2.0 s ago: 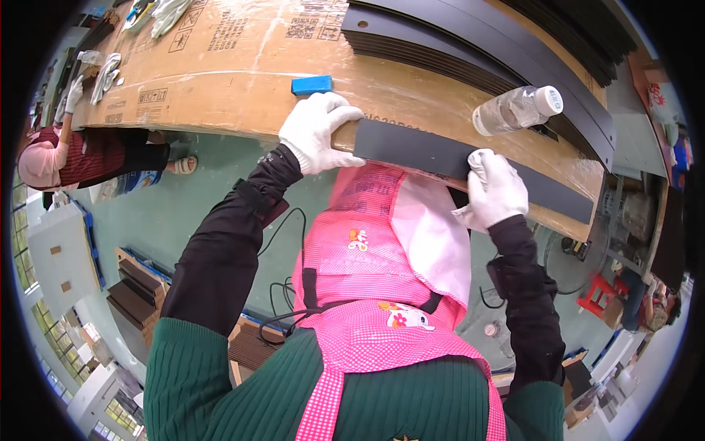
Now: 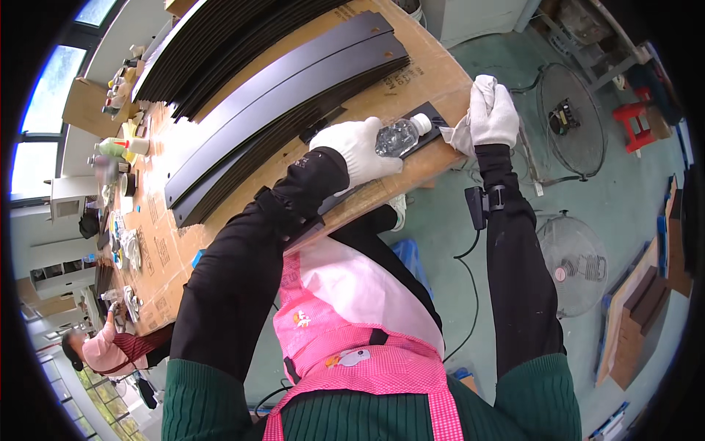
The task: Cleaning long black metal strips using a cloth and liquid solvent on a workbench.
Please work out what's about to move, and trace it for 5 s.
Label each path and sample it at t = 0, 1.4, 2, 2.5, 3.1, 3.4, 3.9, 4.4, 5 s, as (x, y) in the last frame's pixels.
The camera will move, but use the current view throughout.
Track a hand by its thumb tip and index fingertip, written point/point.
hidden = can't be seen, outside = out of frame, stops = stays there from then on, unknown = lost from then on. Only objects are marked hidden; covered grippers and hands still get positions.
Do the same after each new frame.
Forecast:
clear plastic bottle with white cap: (399, 137) (320, 210) (265, 255) (287, 254) (238, 283) (242, 284) (225, 293) (168, 279) (161, 265)
white wiping cloth: (459, 135) (464, 128) (468, 122) (483, 119) (487, 117) (487, 115) (492, 112) (493, 112) (494, 127)
left hand: (399, 167)/(372, 141) (327, 237)/(306, 203) (278, 275)/(261, 255) (304, 271)/(283, 255) (255, 299)/(235, 285) (260, 299)/(240, 284) (241, 307)/(223, 294) (177, 273)/(160, 269) (183, 262)/(175, 268)
right hand: (472, 86)/(483, 85) (470, 79)/(485, 77) (470, 75)/(479, 81) (487, 73)/(485, 77) (485, 72)/(492, 74) (485, 74)/(493, 75) (490, 71)/(496, 72) (491, 72)/(495, 73) (479, 90)/(492, 78)

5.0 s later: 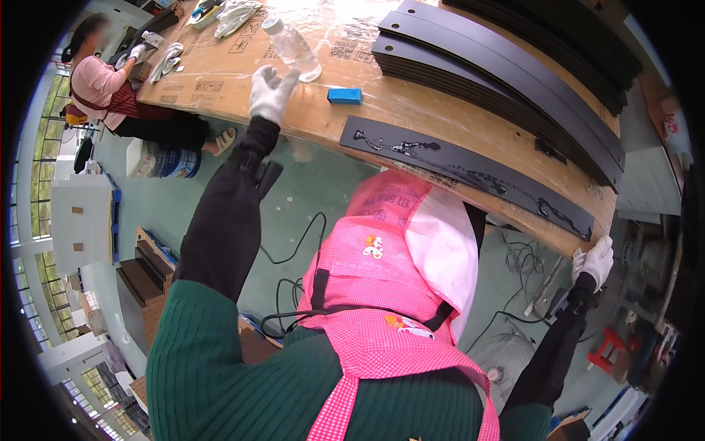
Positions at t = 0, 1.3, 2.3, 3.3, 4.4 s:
white wiping cloth: (580, 261) (561, 266) (568, 267) (557, 272) (580, 272)
long black metal strip: (476, 169) (470, 190) (473, 187) stops
left hand: (298, 72)/(275, 68) (345, 157)/(360, 117) (348, 157)/(363, 118) stops
right hand: (599, 238)/(607, 240) (587, 229)/(587, 236) (592, 232)/(592, 242) (584, 233)/(586, 240) (606, 237)/(606, 243)

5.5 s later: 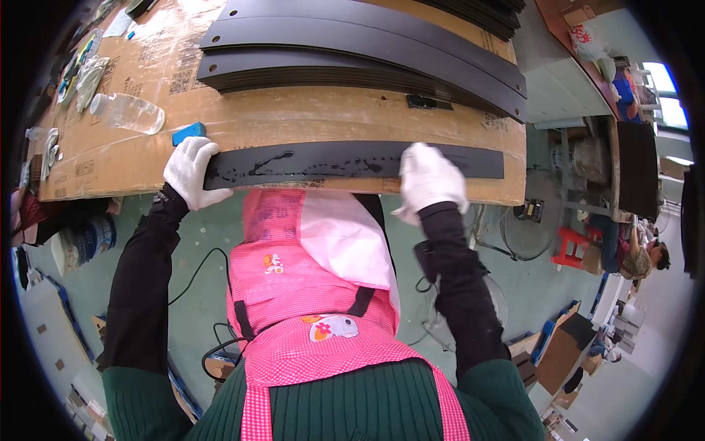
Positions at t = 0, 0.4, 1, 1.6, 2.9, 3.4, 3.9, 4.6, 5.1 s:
white wiping cloth: (408, 211) (379, 214) (397, 219) (315, 203) (293, 162) (312, 177) (384, 215) (383, 212) (512, 147)
long black metal strip: (355, 159) (356, 159) (343, 159) (362, 159) (335, 158) (336, 159) (344, 159) (356, 158) (350, 158)
right hand: (416, 158)/(420, 162) (380, 163)/(386, 167) (378, 167)/(383, 173) (307, 164)/(313, 164) (225, 161)/(232, 154) (246, 174)/(254, 172) (397, 152)/(404, 159) (384, 160)/(392, 163) (553, 141)/(538, 137)

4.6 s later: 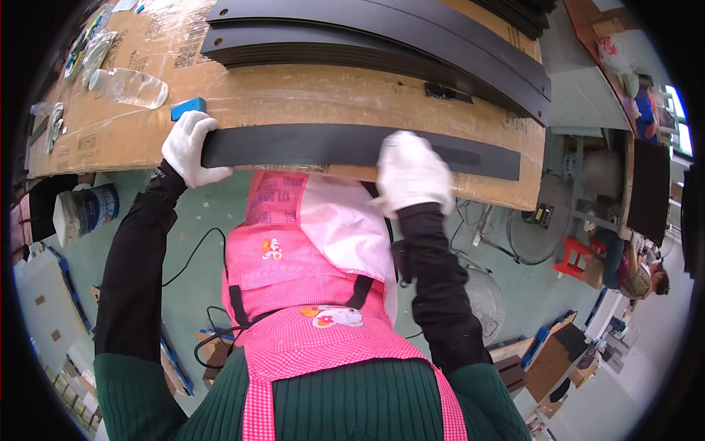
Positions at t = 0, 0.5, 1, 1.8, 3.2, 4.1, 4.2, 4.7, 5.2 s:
white wiping cloth: (386, 202) (526, 146) (477, 157) (454, 173) (456, 174) (252, 147) (302, 155) (223, 172) (243, 163)
long black metal strip: (361, 144) (355, 143) (355, 144) (351, 145) (347, 142) (344, 142) (333, 142) stops
right hand: (391, 147)/(399, 151) (570, 146)/(554, 139) (475, 155)/(492, 146) (449, 150)/(453, 147) (448, 142)/(449, 140) (244, 149)/(250, 138) (283, 139)/(290, 127) (223, 175)/(229, 164) (230, 165)/(234, 151)

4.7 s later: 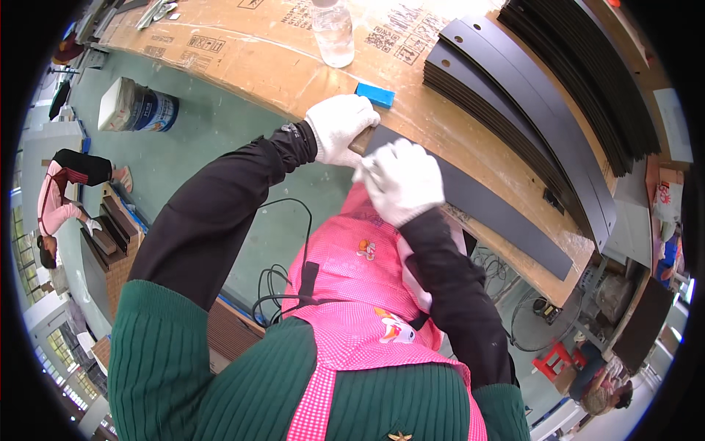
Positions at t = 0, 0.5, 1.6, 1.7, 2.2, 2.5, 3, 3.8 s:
white wiping cloth: (374, 169) (399, 172) (416, 158) (405, 150) (378, 135) (379, 134) (395, 145) (385, 141)
right hand: (373, 171)/(385, 165) (384, 167)/(395, 156) (424, 157)/(434, 151) (408, 146)/(417, 139) (380, 139)/(389, 130) (378, 137)/(388, 125) (391, 147)/(398, 138) (386, 146)/(394, 133)

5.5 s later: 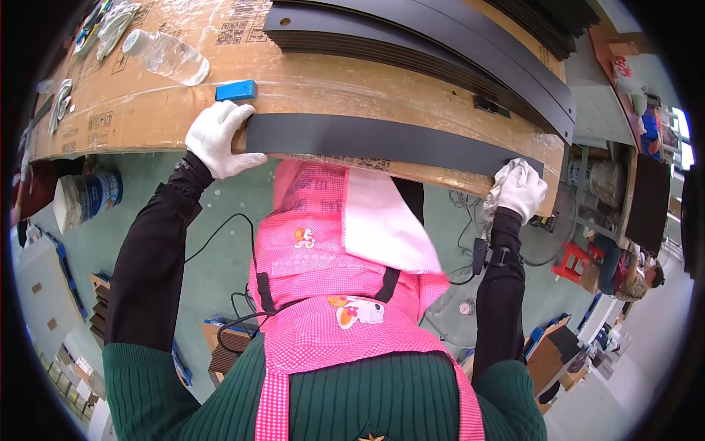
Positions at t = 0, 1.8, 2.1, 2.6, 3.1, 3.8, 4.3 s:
white wiping cloth: (502, 182) (520, 163) (373, 139) (354, 138) (539, 174) (366, 161) (276, 149)
right hand: (494, 167)/(497, 163) (528, 145)/(537, 154) (378, 126)/(386, 118) (367, 129)/(376, 127) (552, 162)/(557, 165) (339, 169)/(345, 139) (267, 176)/(266, 158)

